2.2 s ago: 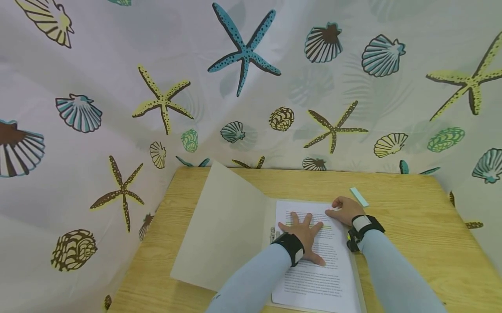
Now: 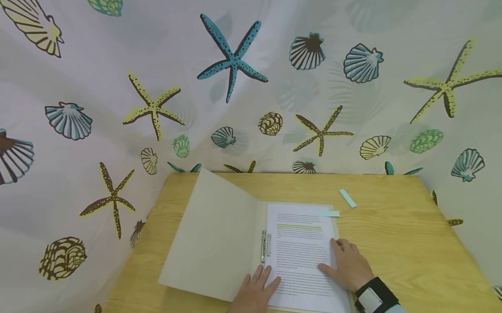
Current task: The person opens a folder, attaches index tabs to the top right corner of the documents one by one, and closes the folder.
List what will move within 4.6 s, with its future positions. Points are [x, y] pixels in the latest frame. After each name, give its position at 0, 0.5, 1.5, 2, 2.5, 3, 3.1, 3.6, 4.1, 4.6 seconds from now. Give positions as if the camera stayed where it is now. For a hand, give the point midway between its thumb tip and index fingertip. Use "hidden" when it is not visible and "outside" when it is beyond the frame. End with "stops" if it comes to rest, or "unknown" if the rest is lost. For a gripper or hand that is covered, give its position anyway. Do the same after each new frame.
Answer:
printed page with yellow highlight: [304, 252] [304, 252] [304, 252] [304, 253] [304, 253] [300, 252] [299, 252] [292, 250] [286, 243] [275, 241]
left hand: [283, 291] [284, 295] [285, 295] [285, 295] [285, 294] [284, 275] [284, 269] [277, 249] [282, 249] [263, 260]
right hand: [322, 247] [323, 248] [324, 248] [334, 242] [332, 245] [323, 232] [319, 232] [299, 234] [286, 239] [285, 241]

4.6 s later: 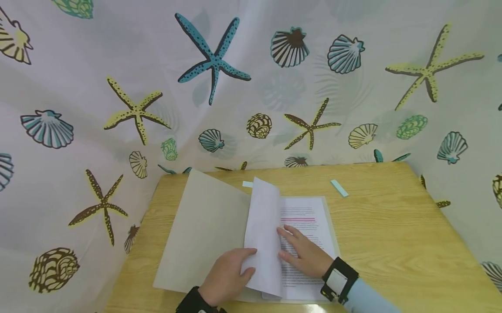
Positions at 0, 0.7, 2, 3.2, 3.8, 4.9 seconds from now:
printed page with yellow highlight: [264, 237] [249, 236] [239, 235] [235, 231] stops
light blue index tab pad: [339, 188] [339, 188] [339, 188] [338, 188] [338, 191] [284, 222]
left hand: [257, 255] [250, 240] [275, 233] [295, 236] [290, 228] [273, 208]
right hand: [277, 236] [268, 242] [268, 246] [343, 195] [340, 199] [292, 221]

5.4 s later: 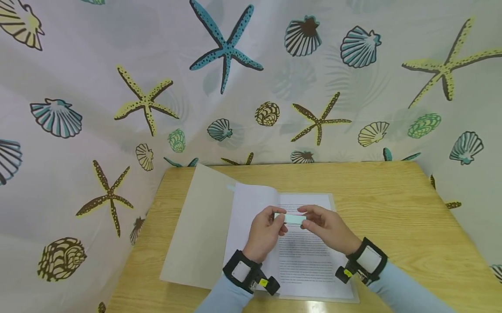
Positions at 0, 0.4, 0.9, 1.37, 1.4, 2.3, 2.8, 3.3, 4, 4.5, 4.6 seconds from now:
left hand: [286, 211] [287, 212] [295, 217] [295, 215] [295, 215] [297, 219] [297, 217] [299, 219] [294, 218] stops

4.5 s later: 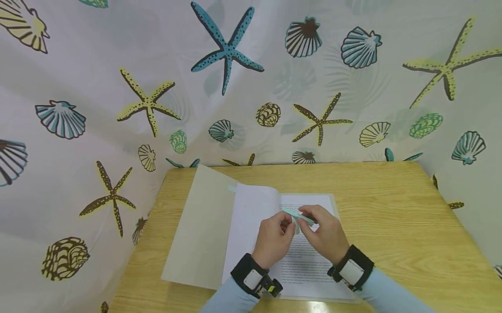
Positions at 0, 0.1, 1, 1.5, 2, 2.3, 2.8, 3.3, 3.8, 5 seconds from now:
light blue index tab pad: [299, 216] [299, 215] [304, 212] [308, 211] [332, 193] [348, 191] [358, 199] stops
right hand: [299, 214] [299, 212] [305, 210] [309, 208] [333, 191] [349, 188] [360, 198] [360, 204] [331, 202] [299, 224]

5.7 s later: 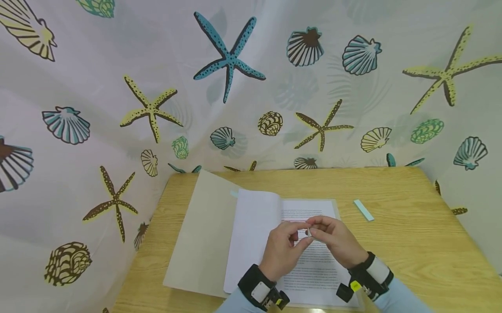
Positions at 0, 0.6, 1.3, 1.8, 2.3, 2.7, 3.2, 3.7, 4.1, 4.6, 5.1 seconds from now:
single light blue index tab: [308, 227] [331, 200] [327, 203] [325, 204] [325, 205] [325, 205] [325, 205] [325, 205] [324, 205] [324, 207] [320, 207]
left hand: [311, 228] [326, 239] [321, 225] stops
right hand: [307, 223] [325, 197] [322, 199] [319, 201] stops

